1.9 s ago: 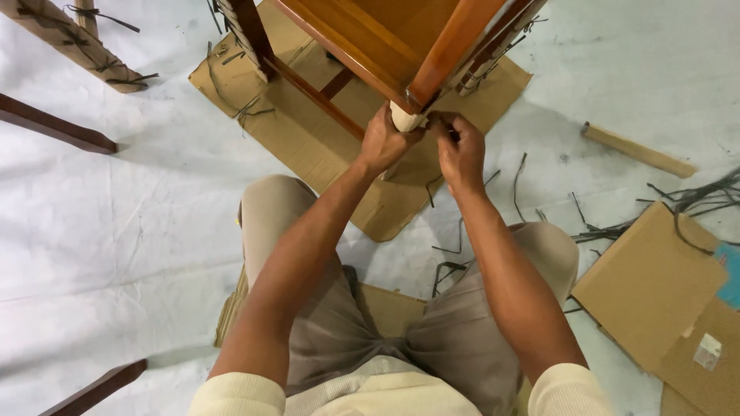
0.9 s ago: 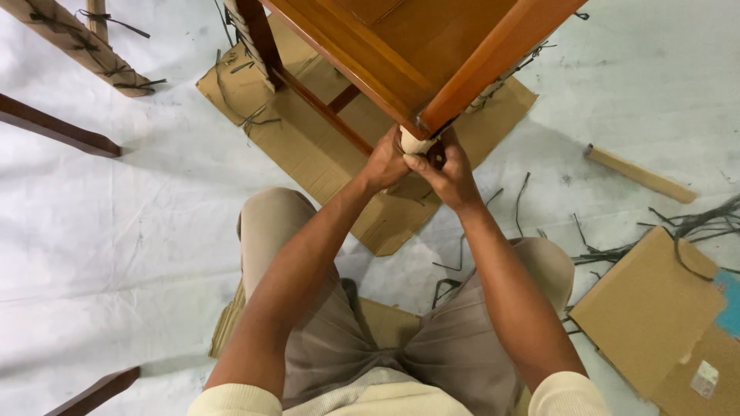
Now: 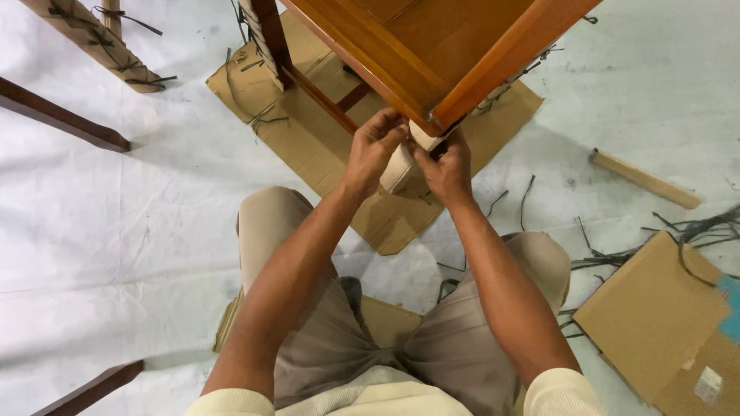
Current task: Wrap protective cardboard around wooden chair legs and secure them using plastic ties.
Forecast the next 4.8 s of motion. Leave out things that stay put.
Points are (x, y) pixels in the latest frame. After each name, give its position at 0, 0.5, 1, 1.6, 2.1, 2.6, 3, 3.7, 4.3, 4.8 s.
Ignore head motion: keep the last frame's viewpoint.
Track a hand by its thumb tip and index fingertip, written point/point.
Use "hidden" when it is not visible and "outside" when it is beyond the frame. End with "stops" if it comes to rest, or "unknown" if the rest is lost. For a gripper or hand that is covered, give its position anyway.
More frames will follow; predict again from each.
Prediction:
black plastic tie: (405, 125) (390, 110) (380, 115) (405, 136) (409, 137) (414, 141) (416, 143) (416, 145) (420, 145) (421, 149)
left hand: (403, 129)/(408, 114) (410, 117)/(414, 116) (389, 120)/(391, 119) (401, 137)/(394, 142) (406, 139)/(401, 145) (404, 142)/(404, 147) (409, 147)/(407, 151) (414, 169)/(415, 169) (426, 180)/(423, 175) (425, 189)/(428, 181)
right hand: (412, 143)/(427, 120) (416, 140)/(429, 117) (413, 138)/(427, 115) (410, 137)/(426, 115) (413, 138)/(427, 114) (423, 144)/(443, 115) (421, 145)/(445, 133) (423, 144)/(439, 144) (432, 152)/(437, 154) (430, 158)/(426, 162)

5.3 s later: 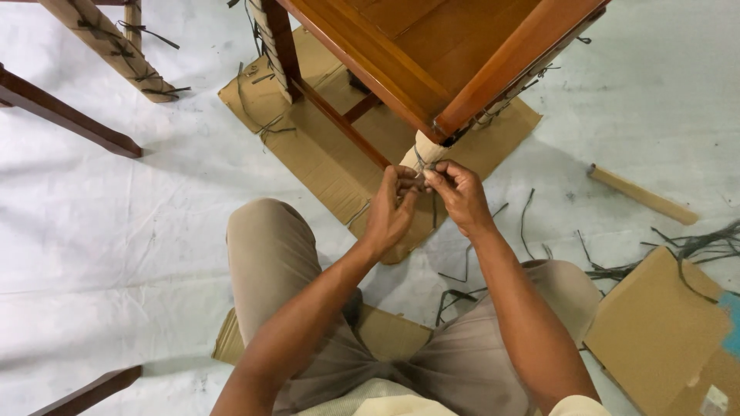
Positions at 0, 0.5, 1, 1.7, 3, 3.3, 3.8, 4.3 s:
left hand: (417, 189)/(413, 177) (413, 174)/(413, 176) (412, 178)/(410, 180) (411, 169)/(417, 170) (406, 185)/(406, 178) (403, 176)/(396, 177) (395, 163)/(390, 163) (399, 157)/(404, 163)
right hand: (428, 173)/(425, 176) (428, 181)/(429, 180) (430, 179)/(425, 169) (425, 178)/(426, 174) (436, 175)/(439, 170) (445, 166)/(450, 165) (445, 159)/(449, 158) (441, 157)/(444, 157)

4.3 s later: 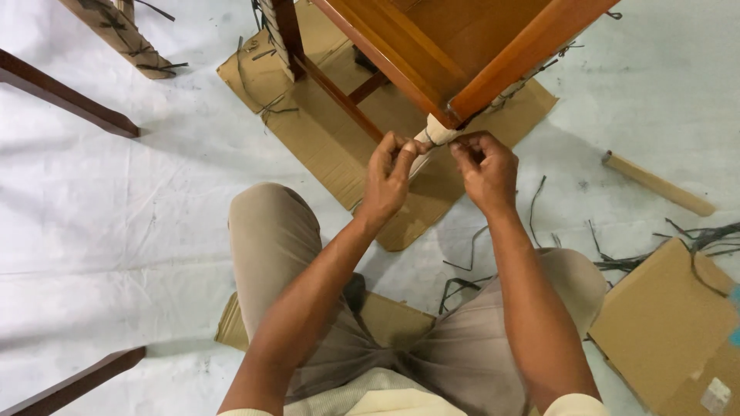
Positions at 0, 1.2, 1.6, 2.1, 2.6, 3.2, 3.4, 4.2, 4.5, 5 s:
left hand: (412, 144)/(417, 151) (426, 154)/(435, 146) (434, 157)/(441, 145) (438, 152)/(440, 142) (436, 151)/(439, 141) (433, 152)/(431, 147) (429, 151)/(428, 144) (425, 132)/(426, 124) (427, 132)/(429, 123) (451, 155)/(447, 150)
right hand: (455, 145)/(459, 146) (443, 159)/(443, 153) (446, 158)/(450, 154) (454, 150)/(453, 148) (450, 153)/(446, 147) (446, 160)/(440, 154) (443, 160)/(439, 154) (449, 157)/(448, 154) (443, 158)/(443, 155) (450, 169)/(453, 164)

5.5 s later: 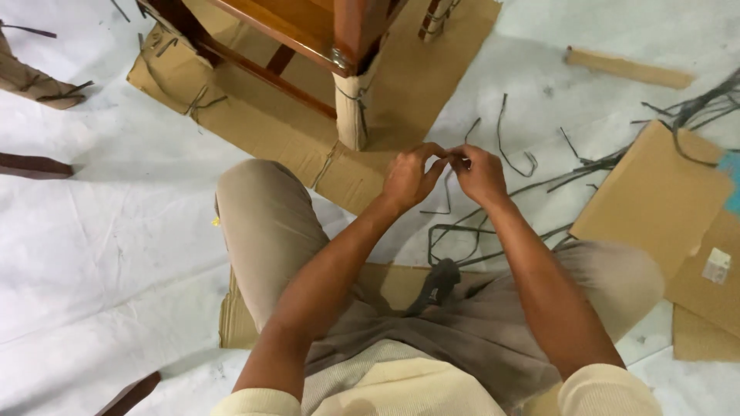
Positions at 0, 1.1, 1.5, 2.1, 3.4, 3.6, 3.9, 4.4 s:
black plastic tie: (457, 228) (449, 235) (456, 216) (473, 217) (461, 202) (460, 151) (427, 178) (423, 179)
black plastic tie: hidden hidden hidden (469, 225) (460, 209) (461, 123) (417, 163) (407, 141)
long black plastic tie: (491, 254) (491, 254) (499, 226) (537, 221) (537, 221) (505, 245) (486, 230) (486, 230)
left hand: (442, 161)/(443, 155) (437, 223)/(437, 216) (445, 223)/(450, 216) (435, 207)/(430, 210) (421, 214)/(438, 207) (424, 245)/(426, 245) (422, 227)/(423, 227) (413, 211)/(415, 212)
right hand: (451, 158)/(451, 152) (476, 256)/(465, 246) (463, 224)/(459, 220) (505, 232)/(507, 226) (478, 199)/(486, 176) (448, 200)/(453, 173) (440, 209)/(438, 201) (455, 204)/(454, 199)

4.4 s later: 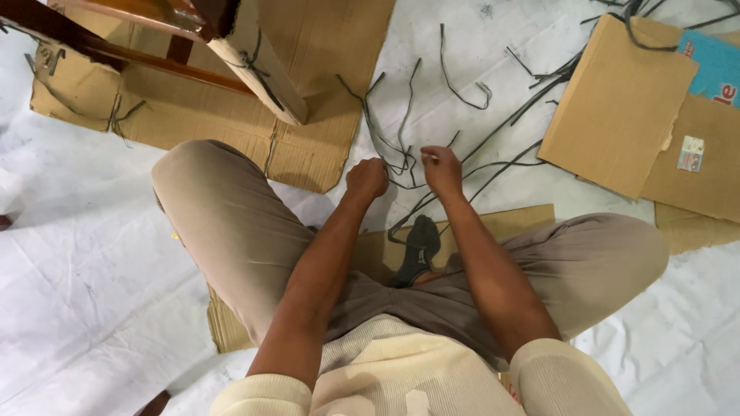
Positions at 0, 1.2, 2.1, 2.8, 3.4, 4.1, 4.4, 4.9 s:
black plastic tie: (382, 136) (362, 133) (254, 5) (250, 31) (202, 58) (251, 104) (249, 100) (254, 113)
left hand: (381, 173)/(384, 173) (360, 131)/(362, 135) (182, 39)/outside (201, 39)/(190, 3) (178, 77)/(184, 70) (240, 95)/(246, 100) (243, 94)/(248, 97) (253, 102)/(261, 107)
right hand: (424, 154)/(421, 149) (366, 123)/(364, 130) (275, 9)/outside (265, 21)/(257, 16) (272, 28)/(273, 25) (272, 95)/(285, 96) (265, 115)/(271, 113) (263, 135)/(265, 129)

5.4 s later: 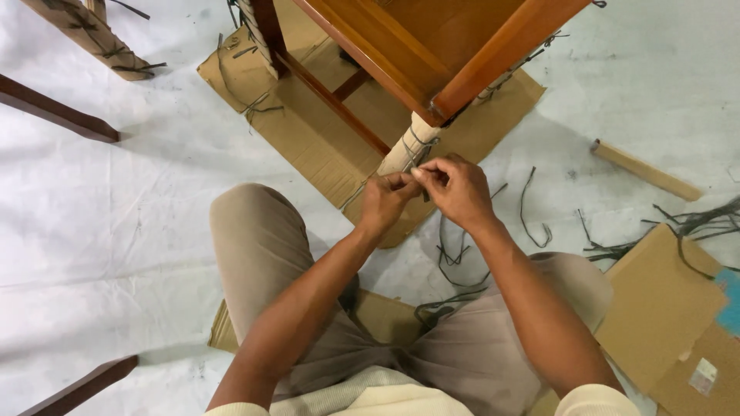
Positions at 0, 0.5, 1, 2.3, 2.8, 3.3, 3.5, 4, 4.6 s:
black plastic tie: (412, 169) (410, 160) (406, 163) (408, 164) (412, 162) (408, 163) (409, 155) stops
left hand: (418, 180)/(421, 188) (409, 189)/(410, 177) (404, 176)/(402, 173) (397, 156)/(405, 165) (403, 169)/(411, 162) (400, 170)/(400, 165) (391, 157)/(388, 155) (384, 154)/(380, 152) (389, 170)/(397, 166)
right hand: (417, 171)/(424, 171) (418, 168)/(421, 166) (421, 176)/(410, 165) (417, 168)/(419, 168) (417, 167)/(420, 166) (423, 171)/(422, 163) (430, 162)/(435, 158) (436, 154)/(439, 152) (433, 161)/(430, 155)

